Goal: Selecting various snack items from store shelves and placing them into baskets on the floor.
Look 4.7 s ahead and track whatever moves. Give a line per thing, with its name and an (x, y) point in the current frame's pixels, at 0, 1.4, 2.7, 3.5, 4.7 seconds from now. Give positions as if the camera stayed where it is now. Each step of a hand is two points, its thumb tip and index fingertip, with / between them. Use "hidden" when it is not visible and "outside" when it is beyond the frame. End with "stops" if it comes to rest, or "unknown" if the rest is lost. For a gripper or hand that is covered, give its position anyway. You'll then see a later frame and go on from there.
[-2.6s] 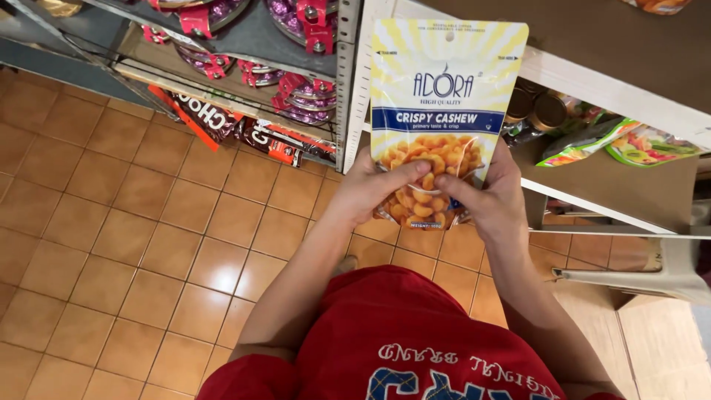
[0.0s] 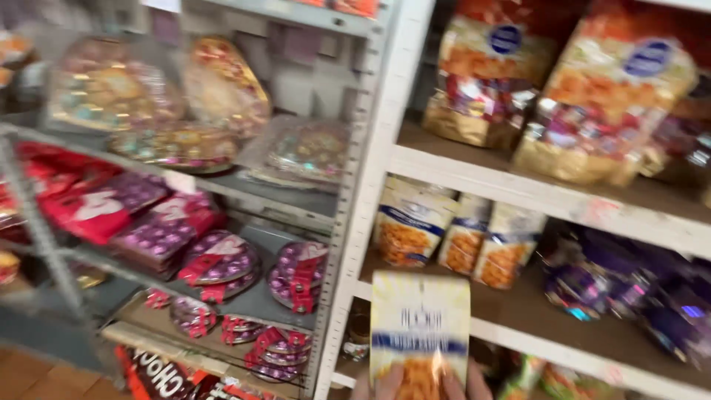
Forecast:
Adora crispy cashew pouch: (420, 347) (419, 124) hidden hidden outside
gold and red Nuts Crisp bag: (611, 94) (601, 109) (419, 398) (380, 376) (398, 382)
left hand: (404, 366)/(408, 346) (420, 158)/(405, 137) outside (329, 370)/(343, 381) outside
right hand: (451, 376)/(456, 359) (647, 150)/(652, 134) (480, 357)/(490, 355) (456, 390)/(457, 368) outside

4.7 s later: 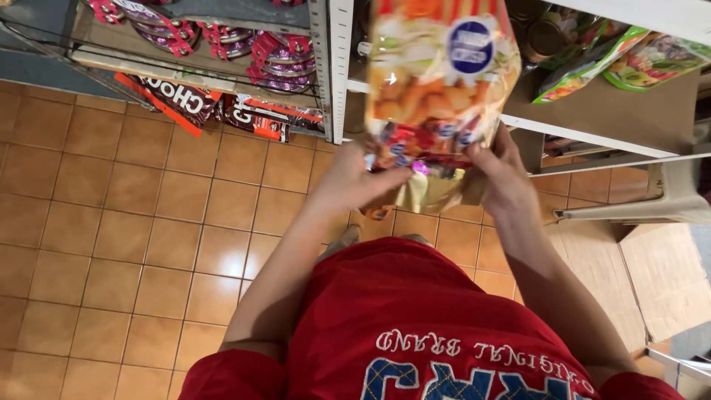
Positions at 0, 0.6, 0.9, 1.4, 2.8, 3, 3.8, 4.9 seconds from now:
Adora crispy cashew pouch: (380, 209) (400, 117) (406, 118) (394, 117) (395, 148) (380, 192) hidden hidden
gold and red Nuts Crisp bag: (435, 98) (565, 115) (573, 119) (581, 122) (403, 74) (404, 86) outside hidden
left hand: (412, 174)/(408, 153) (387, 138)/(394, 110) (390, 141)/(399, 113) (398, 139)/(392, 111) (346, 96)/(373, 89) (378, 110)/(376, 91) outside unknown
right hand: (475, 146)/(476, 113) (517, 140)/(458, 141) (520, 142)/(463, 146) (521, 146)/(458, 161) (468, 176)/(477, 143) (406, 220)/(390, 175) outside unknown

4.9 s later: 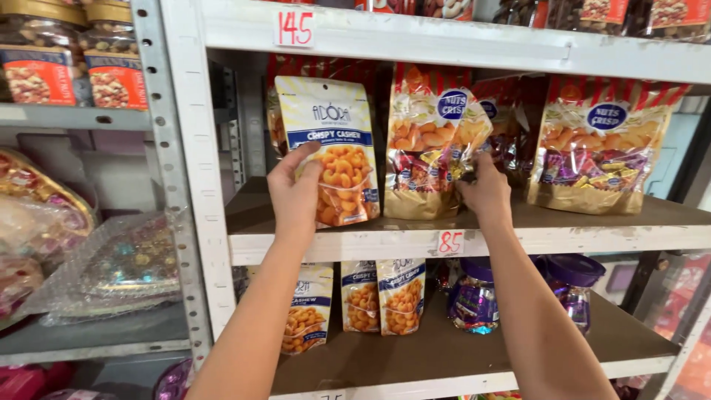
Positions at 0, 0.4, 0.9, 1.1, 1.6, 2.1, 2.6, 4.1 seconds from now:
Adora crispy cashew pouch: (330, 150) (335, 155) (343, 261) (326, 367) outside outside outside outside
left hand: (317, 161)/(319, 146) (313, 164)/(317, 148) (305, 278)/(312, 256) outside/(293, 382) outside outside outside outside
right hand: (457, 184)/(477, 161) (472, 185)/(499, 163) (400, 285)/(397, 256) (374, 396)/(362, 367) outside outside outside outside

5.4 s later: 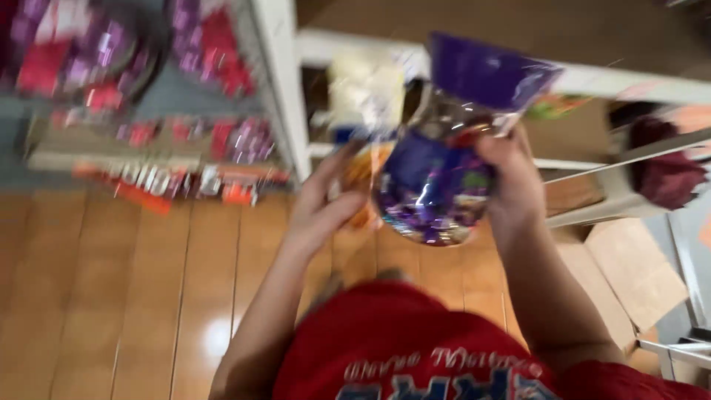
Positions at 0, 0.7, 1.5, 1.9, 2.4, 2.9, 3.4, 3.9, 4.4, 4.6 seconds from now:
Adora crispy cashew pouch: (363, 136) hidden hidden hidden hidden hidden (366, 158) (353, 165) (399, 110) (431, 110)
purple-lidded candy jar: (453, 144) (373, 176) (382, 188) (382, 182) (389, 188) (387, 181) (410, 187) (446, 193) (409, 198) (411, 204)
left hand: (359, 200)/(355, 153) (360, 221)/(362, 169) (362, 230)/(376, 180) (366, 225)/(367, 174) (368, 223)/(382, 181) (376, 217)/(377, 177) (369, 186)/(374, 178) (303, 162)/(344, 163) (402, 237)/(382, 176) (404, 222)/(400, 178)
right hand: (502, 135)/(491, 103) (416, 144)/(380, 128) (427, 164)/(397, 152) (424, 167)/(400, 155) (434, 176)/(407, 151) (438, 177)/(412, 156) (436, 194)/(410, 158) (488, 184)/(429, 158) (443, 192)/(450, 166) (443, 212)/(441, 165)

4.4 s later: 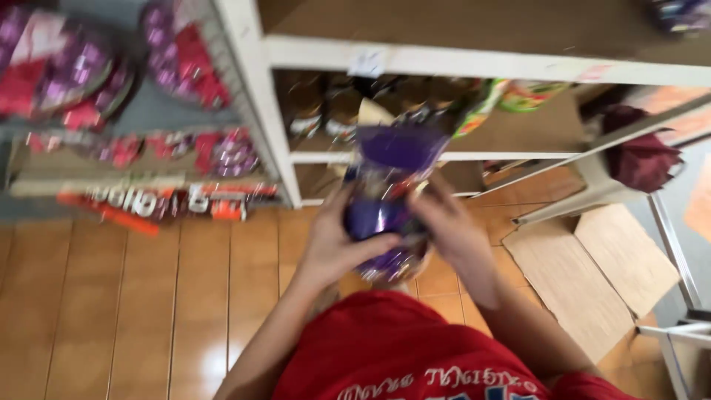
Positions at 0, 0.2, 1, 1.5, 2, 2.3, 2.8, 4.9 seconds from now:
Adora crispy cashew pouch: (372, 118) (403, 115) (395, 93) (409, 98) (423, 92) outside (499, 6) hidden
purple-lidded candy jar: (391, 202) (393, 208) (407, 183) (408, 195) (513, 124) outside outside hidden
left hand: (386, 240)/(363, 183) (386, 225)/(381, 183) (377, 172)/(388, 160) (387, 188)/(381, 163) (413, 136)/(409, 104) (477, 18)/outside (484, 15)/(482, 2) unknown
right hand: (425, 194)/(430, 169) (424, 212)/(420, 168) (460, 167)/(426, 149) (441, 196)/(438, 161) (522, 143)/(524, 96) (594, 6)/outside (545, 21)/outside (194, 138)/(185, 112)

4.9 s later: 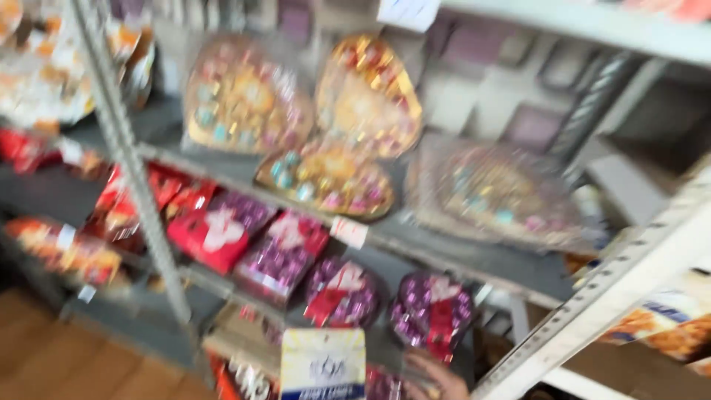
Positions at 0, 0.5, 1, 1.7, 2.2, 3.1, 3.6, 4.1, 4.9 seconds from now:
Adora crispy cashew pouch: hidden hidden (334, 389) outside outside outside outside (296, 393) (315, 397)
heart-shaped box of purple chocolates: (374, 378) (374, 378) (374, 378) (374, 378) (374, 378) (367, 398) outside outside outside

